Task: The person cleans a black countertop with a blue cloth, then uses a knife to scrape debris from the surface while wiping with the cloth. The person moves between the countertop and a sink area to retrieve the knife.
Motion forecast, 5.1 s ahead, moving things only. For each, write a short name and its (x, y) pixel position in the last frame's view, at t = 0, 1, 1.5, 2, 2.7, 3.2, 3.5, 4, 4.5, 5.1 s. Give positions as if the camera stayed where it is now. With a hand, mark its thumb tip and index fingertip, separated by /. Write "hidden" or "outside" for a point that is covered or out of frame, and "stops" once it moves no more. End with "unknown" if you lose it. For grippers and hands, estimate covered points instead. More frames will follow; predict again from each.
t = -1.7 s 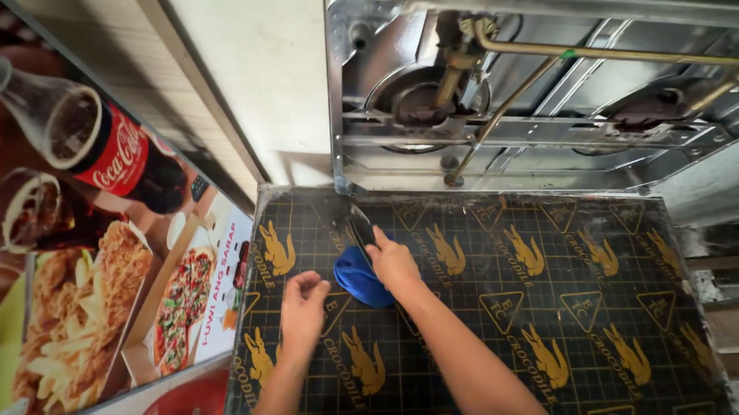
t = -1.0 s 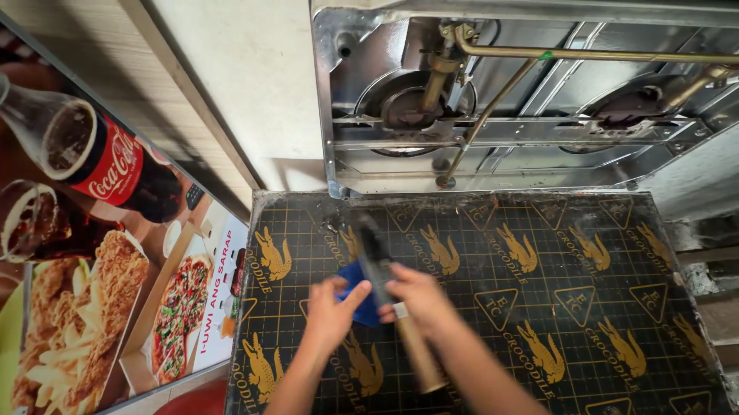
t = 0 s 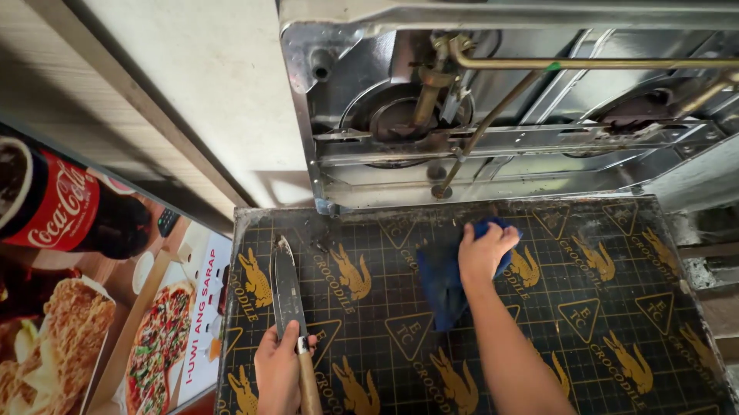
wooden-handled kitchen knife: (294, 327) (304, 311) (299, 329) (341, 319) (383, 280) (352, 277) (364, 288) (338, 280) (350, 285) (332, 265)
blue cloth: (453, 274) (383, 272) (371, 277) (378, 321) (399, 321) stops
left hand: (294, 324)/(297, 328) (302, 308)/(307, 313) (296, 320)/(302, 322) (339, 318)/(342, 317) (258, 325)/(263, 319) (258, 323)/(260, 318) (256, 321)/(257, 317) (248, 328)/(246, 324) (233, 347)/(230, 343) (230, 332)/(235, 322)
right hand: (468, 229)/(494, 226) (399, 233)/(393, 221) (373, 239)/(371, 230) (386, 291)/(394, 285) (381, 295)/(398, 269) (357, 296)/(365, 263) (368, 308)/(378, 274) (338, 294)/(352, 264) (339, 288)/(359, 257) (342, 280)/(343, 250)

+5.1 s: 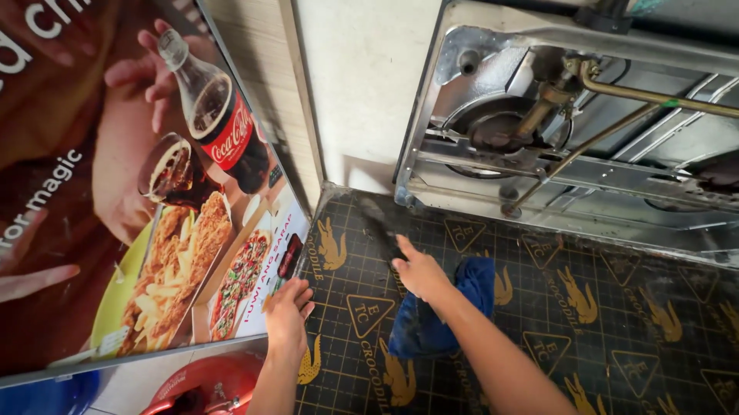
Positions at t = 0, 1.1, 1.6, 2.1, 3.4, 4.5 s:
wooden-handled kitchen knife: (393, 250) (382, 211) (384, 295) (418, 269) (386, 236) (421, 210)
left hand: (294, 284)/(297, 278) (303, 327)/(313, 318) (381, 311)/(397, 316) (312, 312)/(331, 311) (293, 319)/(304, 311) (310, 304)/(319, 298)
right hand: (400, 265)/(404, 240) (397, 214)/(381, 196) (393, 304)/(389, 298) (427, 271)/(435, 263) (387, 237)/(392, 251) (393, 207)/(394, 205)

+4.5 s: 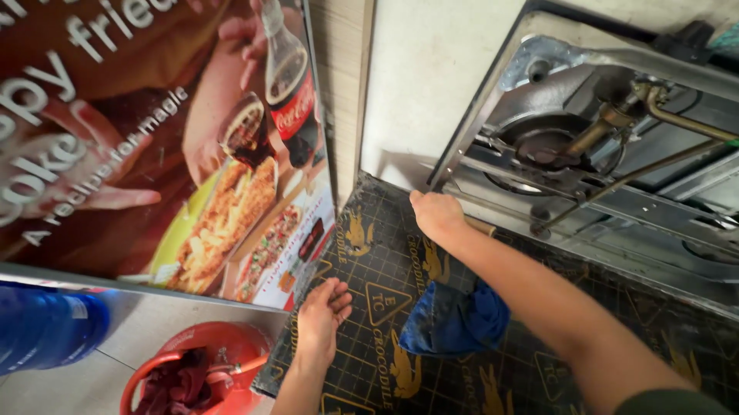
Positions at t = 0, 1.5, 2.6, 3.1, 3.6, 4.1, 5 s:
wooden-handled kitchen knife: (445, 211) (438, 280) (478, 291) (519, 309) (590, 332) (672, 375) (631, 389)
left hand: (325, 283)/(333, 280) (335, 281)/(344, 281) (372, 265)/(380, 267) (433, 276)/(438, 280) (455, 285)/(460, 291) (501, 299)/(503, 305) (542, 326)/(542, 330)
right hand: (417, 205)/(419, 203) (432, 281)/(427, 285) (466, 287)/(460, 291) (521, 312)/(512, 303) (602, 329)/(594, 338) (677, 372)/(662, 388) (651, 398)/outside

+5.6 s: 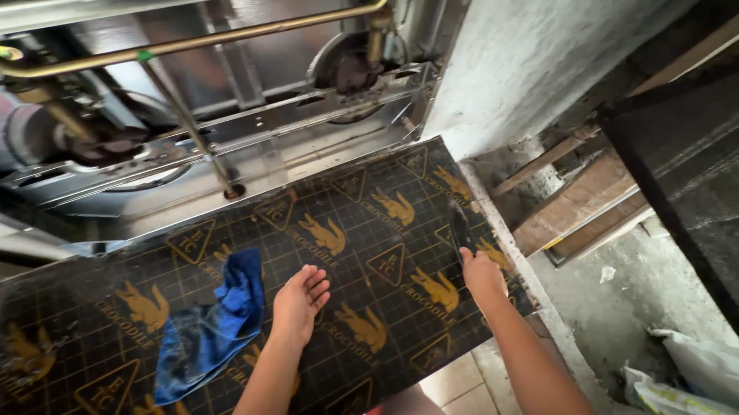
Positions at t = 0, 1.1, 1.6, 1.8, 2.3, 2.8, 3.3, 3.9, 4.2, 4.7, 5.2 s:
wooden-handled kitchen knife: (464, 247) (465, 183) (464, 173) (465, 172) (473, 187) (464, 185) (419, 211) (422, 198) (389, 206) (337, 248) (339, 243)
left hand: (307, 269)/(317, 270) (359, 246)/(367, 247) (356, 241)/(365, 241) (357, 240)/(365, 240) (353, 242)/(361, 242) (358, 241)/(365, 241) (357, 245)/(367, 244) (351, 249)/(357, 247) (341, 259)/(349, 256) (314, 276)/(321, 275) (251, 312)/(225, 282)
right hand: (457, 248)/(468, 265) (459, 187)/(465, 199) (465, 180)/(471, 184) (464, 179)/(470, 185) (479, 197)/(486, 201) (473, 190)/(479, 191) (429, 208)/(434, 217) (426, 196)/(430, 210) (386, 205)/(394, 218) (343, 248)/(352, 253) (340, 252)/(350, 266)

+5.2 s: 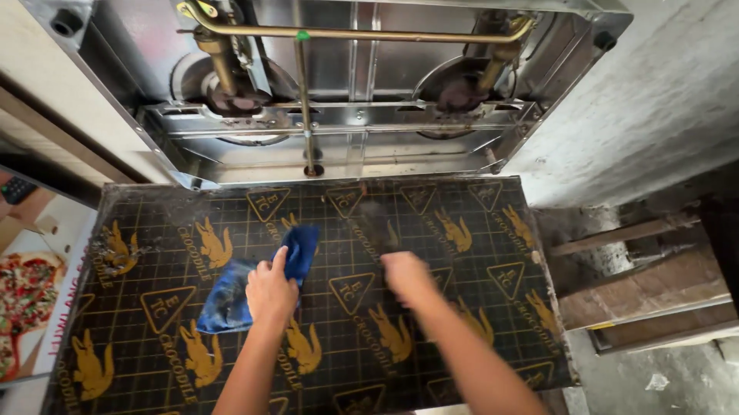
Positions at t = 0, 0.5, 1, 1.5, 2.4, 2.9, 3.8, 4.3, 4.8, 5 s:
wooden-handled kitchen knife: (389, 248) (402, 253) (410, 264) (373, 292) (275, 262) (375, 255) (389, 269) (367, 265) (331, 282) (310, 286)
blue cloth: (252, 286) (311, 333) (304, 333) (304, 333) (312, 338) (426, 310) (492, 229) (395, 214) (385, 199) (390, 216)
left hand: (294, 282)/(282, 247) (296, 304)/(280, 284) (264, 296)/(265, 290) (272, 268)/(285, 269) (287, 283)/(298, 308) (378, 276)/(380, 302) (393, 289)/(394, 312) (375, 288)/(380, 311) (344, 306)/(351, 325) (323, 308)/(332, 328)
right hand: (387, 257)/(392, 273) (374, 260)/(375, 266) (399, 263)/(403, 279) (384, 300)/(387, 312) (337, 312)/(341, 301) (438, 281)/(470, 268) (500, 218)/(507, 209) (392, 209)/(394, 202) (368, 215)/(386, 201) (392, 210)/(387, 195)

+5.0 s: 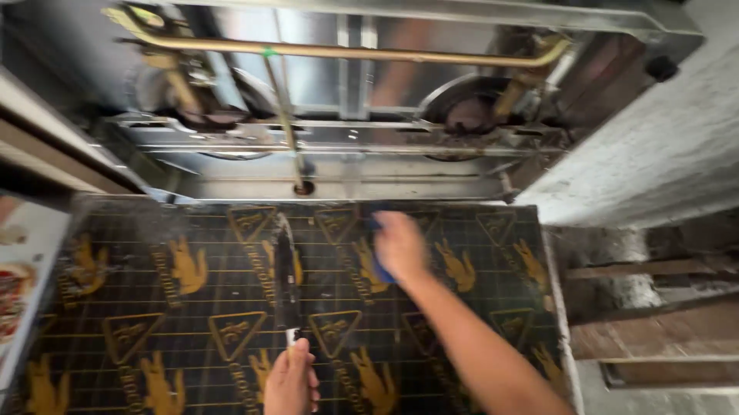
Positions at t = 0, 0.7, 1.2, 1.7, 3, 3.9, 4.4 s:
wooden-handled kitchen knife: (290, 315) (214, 322) (160, 325) (156, 315) (118, 379) (95, 411) outside
blue cloth: (381, 248) (378, 293) (244, 309) (193, 319) (142, 246) (106, 273) (71, 315)
left hand: (302, 342)/(311, 363) (213, 353)/(223, 376) (160, 357)/(170, 382) (154, 344)/(167, 366) outside/(126, 404) outside outside
right hand: (386, 235)/(381, 219) (390, 268)/(395, 244) (270, 304)/(273, 278) (217, 317)/(216, 311) (153, 229)/(157, 210) (96, 248)/(91, 253) (70, 311)/(76, 314)

